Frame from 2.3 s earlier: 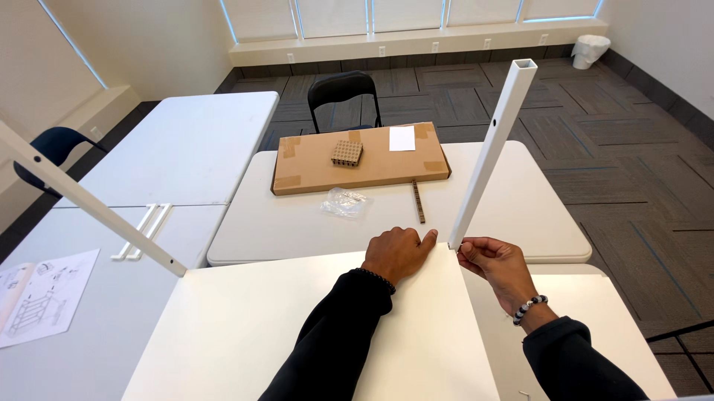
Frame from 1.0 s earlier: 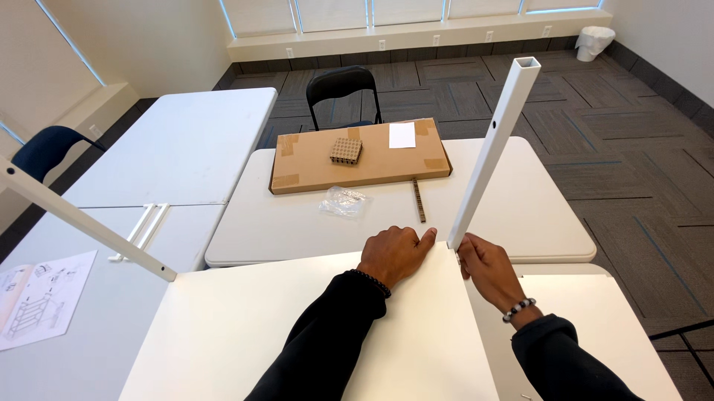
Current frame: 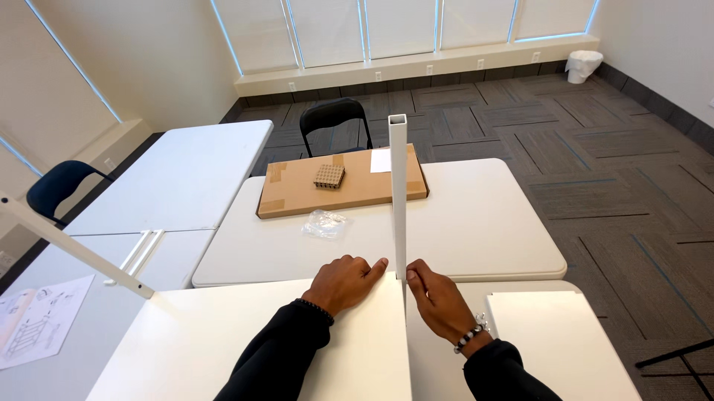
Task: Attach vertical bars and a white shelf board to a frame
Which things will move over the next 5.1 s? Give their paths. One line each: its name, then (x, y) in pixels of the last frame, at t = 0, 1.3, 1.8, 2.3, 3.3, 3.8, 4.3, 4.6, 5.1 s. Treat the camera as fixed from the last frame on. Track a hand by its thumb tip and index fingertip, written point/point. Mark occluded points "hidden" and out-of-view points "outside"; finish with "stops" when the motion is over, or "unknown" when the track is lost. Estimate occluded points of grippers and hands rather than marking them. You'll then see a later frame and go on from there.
left hand: (383, 260)/(349, 283) (386, 261)/(360, 291) (384, 262)/(350, 285) (384, 261)/(352, 286) (384, 258)/(364, 285) (377, 381)/(380, 384) unknown
right hand: (411, 269)/(414, 286) (418, 270)/(415, 285) (414, 282)/(410, 283) (410, 263)/(427, 294) (411, 265)/(414, 286) (463, 289)/(465, 322) (503, 330)/(498, 330) (494, 334)/(493, 328) (492, 336)/(493, 338)

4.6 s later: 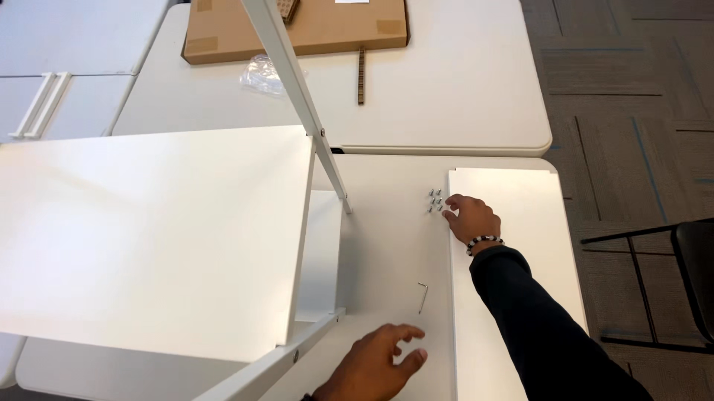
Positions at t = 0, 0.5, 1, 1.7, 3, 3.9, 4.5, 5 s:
small silver screw: hidden (444, 213) (448, 301) outside outside outside outside outside
left hand: (423, 351)/(420, 338) (406, 350)/(406, 344) (431, 376)/(440, 348) outside outside outside outside outside
right hand: (446, 214)/(446, 208) (442, 216)/(443, 218) (457, 303)/(453, 304) outside (15, 299)/(8, 327) outside/(7, 345) outside outside

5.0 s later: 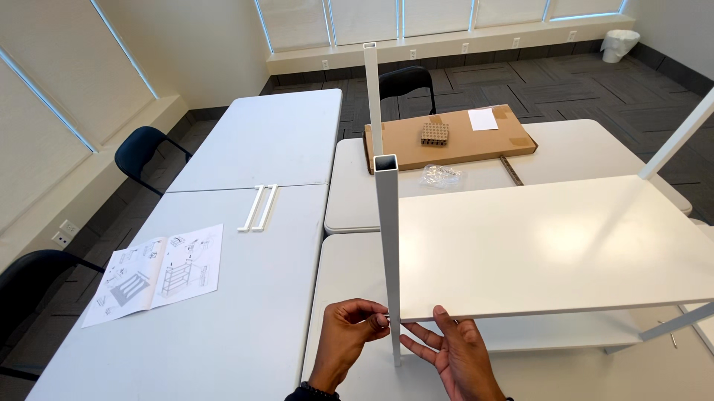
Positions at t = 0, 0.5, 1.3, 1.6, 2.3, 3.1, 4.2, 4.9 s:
small silver screw: (387, 319) (387, 316) (389, 316) (388, 317) (393, 317) (395, 318) (395, 294) (397, 295)
left hand: (389, 313)/(389, 313) (388, 318)/(389, 312) (386, 317)/(386, 318) (390, 318)/(386, 320) (383, 312)/(386, 318) (398, 331)/(395, 318) (392, 291)/(396, 291) (384, 304)/(396, 296)
right hand: (440, 308)/(451, 330) (441, 308)/(453, 329) (445, 308)/(457, 330) (446, 308)/(453, 327) (449, 309)/(451, 325) (449, 315)/(452, 329) (439, 289)/(441, 304) (440, 291)/(443, 305)

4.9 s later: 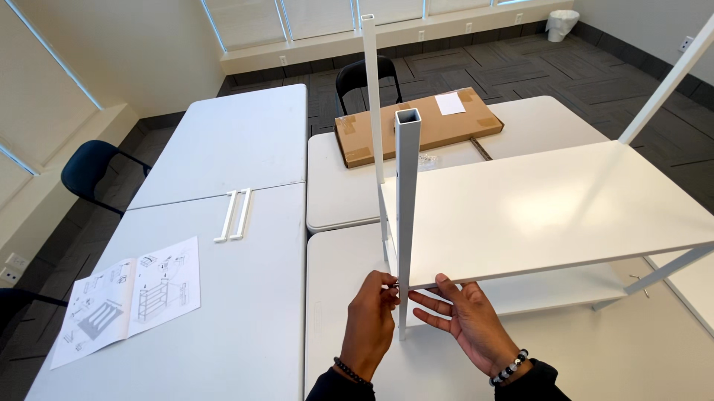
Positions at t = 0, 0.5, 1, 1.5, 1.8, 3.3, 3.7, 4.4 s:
left hand: (384, 296)/(395, 286) (393, 288)/(394, 281) (395, 287)/(394, 276) (395, 286)/(393, 274) stops

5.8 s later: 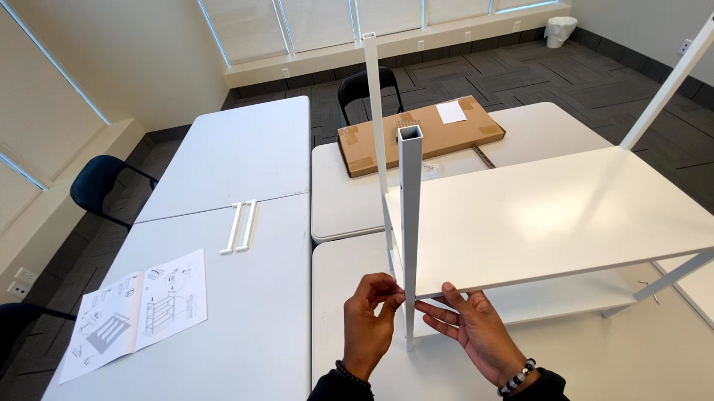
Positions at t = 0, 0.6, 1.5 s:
left hand: (401, 293)/(395, 284) (410, 304)/(409, 286) (669, 365)/(666, 344)
right hand: (448, 284)/(452, 299) (444, 289)/(452, 306) outside/(713, 346)

